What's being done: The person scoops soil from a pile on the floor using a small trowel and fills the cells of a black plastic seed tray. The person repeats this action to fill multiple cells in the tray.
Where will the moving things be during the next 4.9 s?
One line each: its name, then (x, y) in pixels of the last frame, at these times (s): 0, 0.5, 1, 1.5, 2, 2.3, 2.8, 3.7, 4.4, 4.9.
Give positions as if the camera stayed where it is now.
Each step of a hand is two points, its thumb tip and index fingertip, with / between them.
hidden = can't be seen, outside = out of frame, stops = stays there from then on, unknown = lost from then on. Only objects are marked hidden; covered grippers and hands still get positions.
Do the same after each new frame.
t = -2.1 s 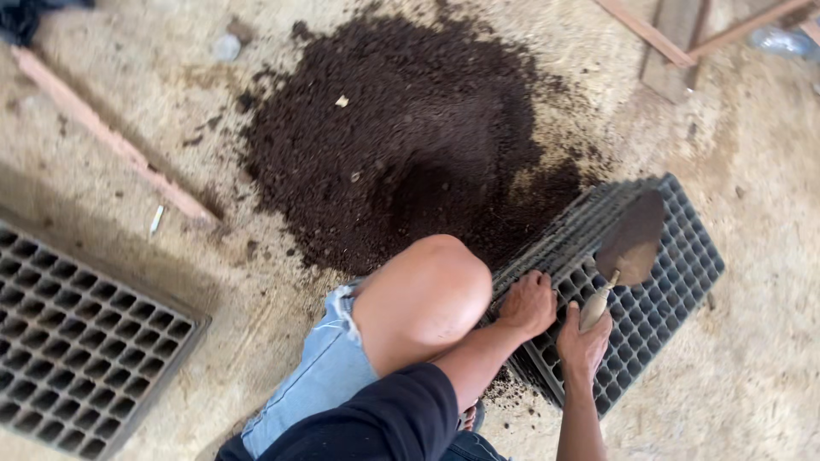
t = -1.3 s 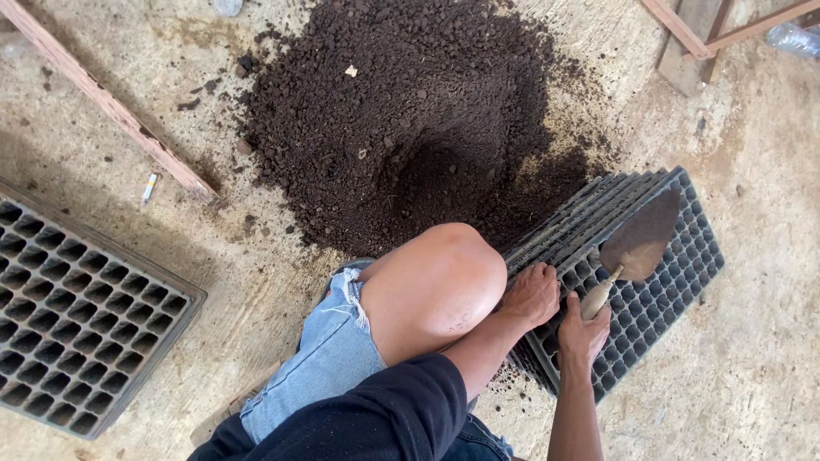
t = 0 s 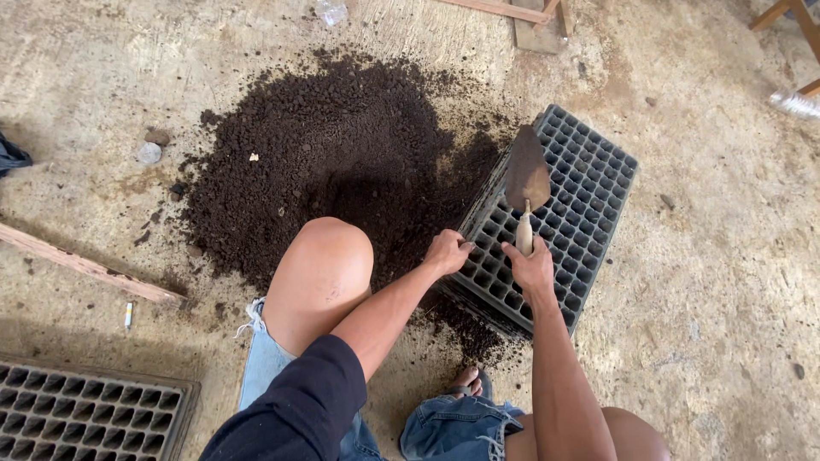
small metal trowel with wooden handle: (528, 190) (527, 188) (523, 187) (496, 193) (498, 195) (495, 196) (399, 255) (383, 213) (350, 212) (396, 216)
left hand: (469, 243)/(467, 248) (469, 244)/(459, 242) (420, 252)/(427, 248) (359, 225)/(364, 204) (372, 243)/(379, 219) (367, 228)/(373, 203) (354, 209)/(360, 177) (329, 196)/(332, 172) (318, 196)/(321, 161) (333, 200)/(335, 166)
right hand: (505, 243)/(521, 249) (498, 246)/(517, 247) (495, 238)/(518, 236) (477, 251)/(496, 245) (476, 252)/(497, 244) (476, 257)/(495, 245) (399, 292)/(403, 290) (389, 257)/(398, 241) (353, 245)/(347, 263) (386, 259)/(393, 259)

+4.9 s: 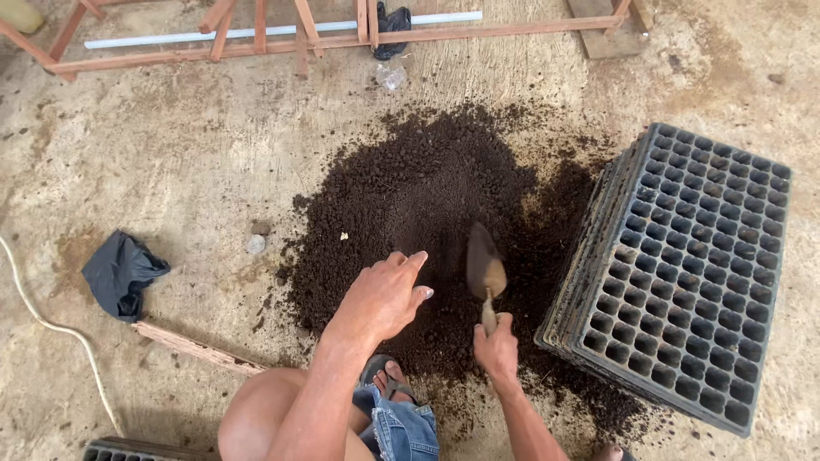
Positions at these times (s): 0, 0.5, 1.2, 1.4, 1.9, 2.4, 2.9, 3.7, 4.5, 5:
small metal trowel with wooden handle: (487, 277) (447, 299) (491, 293) (561, 302) (659, 304) (712, 219) (714, 176) (705, 165) (677, 163) (666, 169)
left hand: (428, 293)/(424, 254) (429, 291)/(427, 253) (455, 294)/(453, 253) (466, 301)/(465, 260) (493, 310)/(494, 275) (494, 298)/(495, 266) (490, 293)/(491, 256) (489, 290)/(490, 255) (486, 292)/(487, 254) (482, 293)/(481, 256)
right hand: (483, 325)/(490, 323) (441, 331)/(450, 315) (495, 345)/(488, 342) (562, 372)/(567, 346) (658, 362)/(665, 355) (704, 254)/(686, 256) (710, 191)/(692, 205) (704, 184)/(690, 212) (678, 199)/(683, 194) (678, 197)/(674, 196)

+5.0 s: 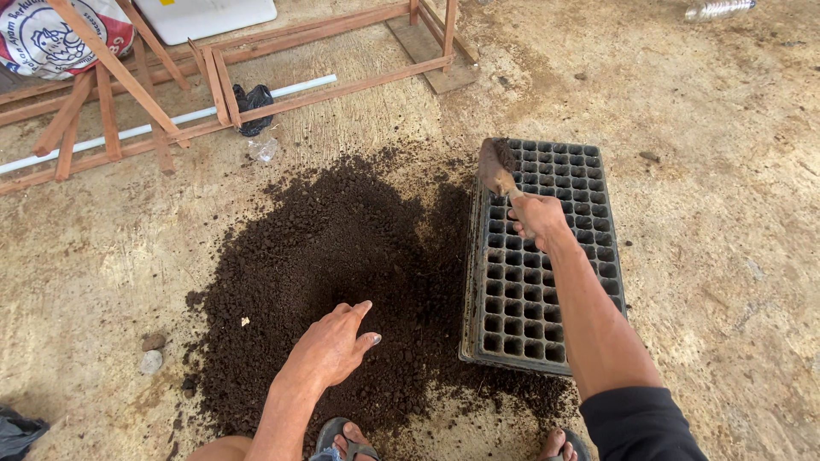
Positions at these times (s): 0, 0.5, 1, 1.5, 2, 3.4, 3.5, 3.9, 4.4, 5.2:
small metal trowel with wooden handle: (500, 178) (502, 172) (509, 172) (402, 282) (381, 315) (570, 183) (567, 179) (572, 167) (567, 173) (550, 174)
left hand: (373, 339)/(366, 303) (371, 339)/(365, 302) (370, 339)/(363, 302) (366, 332)/(357, 304) (307, 347)/(294, 321) (335, 332)/(322, 306) stops
right hand: (514, 199)/(515, 197) (512, 189)/(515, 191) (517, 193)/(511, 202) (424, 326)/(432, 305) (391, 357)/(396, 334) (579, 200)/(574, 208) (570, 193)/(578, 197) (566, 201)/(576, 185) (572, 192)/(578, 188) (557, 203)/(568, 194)

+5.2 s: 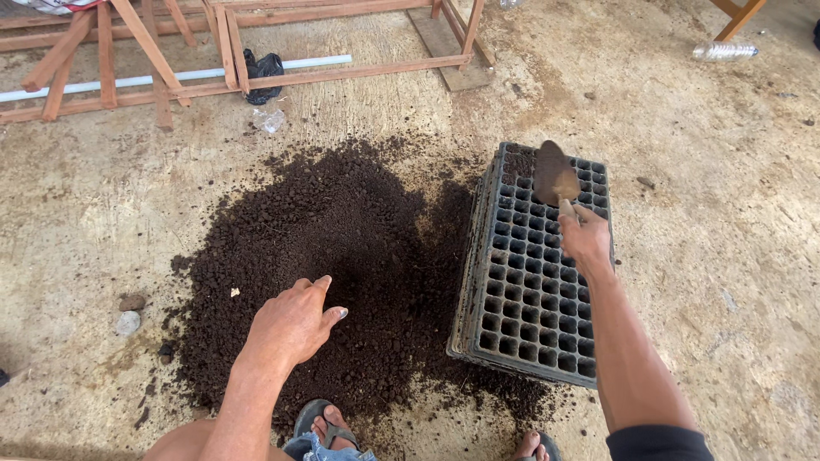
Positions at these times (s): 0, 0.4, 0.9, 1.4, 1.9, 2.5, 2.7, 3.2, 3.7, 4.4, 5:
small metal trowel with wooden handle: (559, 184) (524, 203) (531, 188) (572, 191) (554, 178) (546, 175) (540, 174) (539, 160) (545, 197) (394, 323) (390, 315)
left hand: (338, 311)/(326, 283) (336, 313)/(324, 286) (337, 312)/(324, 286) (338, 317)/(324, 289) (336, 317)/(324, 288) (338, 317)/(326, 290) (339, 316)/(326, 289) (335, 317)/(323, 290) (336, 315)/(325, 280) (318, 324)/(297, 308) (330, 328)/(314, 290)
right hand: (563, 214)/(573, 207) (556, 226)/(559, 218) (564, 208)/(565, 203) (577, 208)/(581, 207) (557, 196)/(568, 196) (552, 202)/(562, 190) (551, 202)/(560, 190) (569, 204)/(570, 181) (587, 254)/(583, 226) (391, 360)/(399, 353) (408, 369)/(416, 350)

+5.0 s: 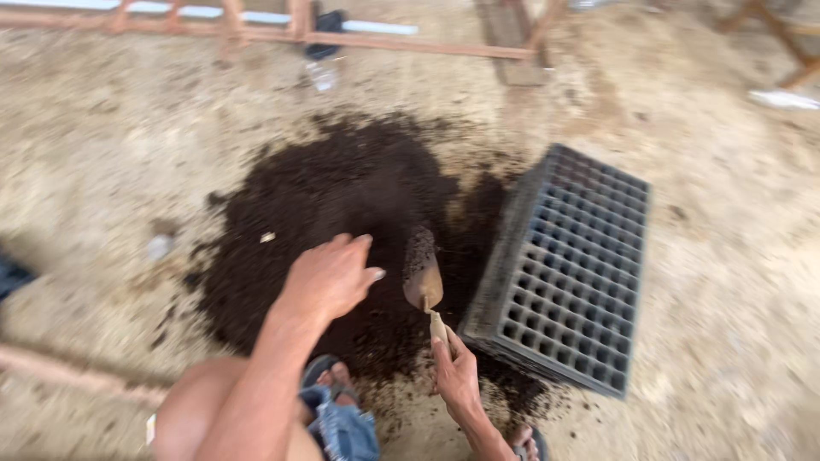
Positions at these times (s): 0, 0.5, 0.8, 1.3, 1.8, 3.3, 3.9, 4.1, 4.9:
small metal trowel with wooden handle: (424, 284) (642, 252) (677, 238) (677, 222) (692, 212) (682, 219) (664, 205) (530, 226) (383, 286)
left hand: (379, 280)/(367, 243) (389, 277)/(380, 241) (386, 276)/(376, 240) (388, 275)/(377, 240) (384, 275)/(374, 242) (375, 285)/(363, 255) (385, 281)/(377, 248) (383, 281)/(371, 252) (367, 286)/(352, 262)
right hand: (435, 337)/(441, 323) (648, 288)/(632, 309) (682, 266)/(678, 272) (678, 250)/(672, 260) (689, 243)/(683, 254) (699, 252)/(703, 250) (674, 249)/(683, 247) (563, 279)/(565, 272) (377, 317)/(386, 321)

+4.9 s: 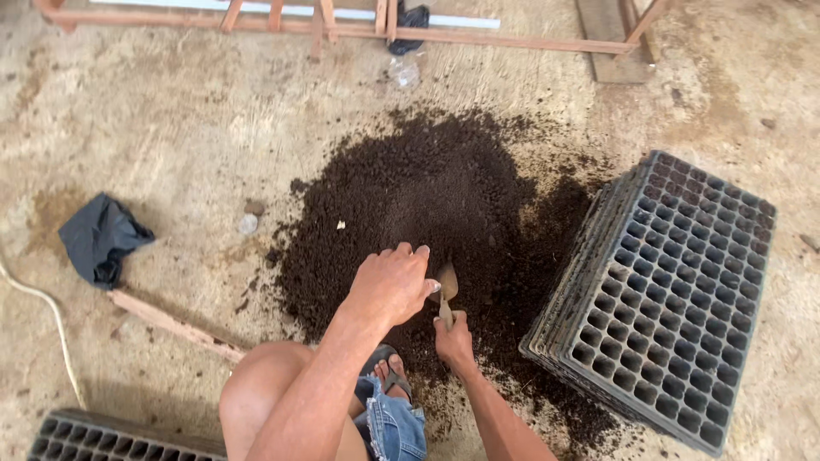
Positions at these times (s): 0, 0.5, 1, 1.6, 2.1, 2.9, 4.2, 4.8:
small metal trowel with wooden handle: (446, 286) (508, 286) (752, 271) (797, 248) outside (801, 249) (805, 237) (552, 253)
left hand: (434, 285)/(421, 259) (464, 280)/(458, 243) (489, 278)/(482, 247) (476, 274)/(468, 238) (466, 276)/(457, 243) (464, 278)/(456, 243) (464, 280)/(457, 243) (476, 277)/(466, 248)
right hand: (437, 316)/(445, 321) (526, 342)/(517, 339) (770, 328)/(766, 331) (799, 276)/(797, 289) outside (814, 275)/outside (809, 257)/(818, 272) (579, 308)/(570, 308)

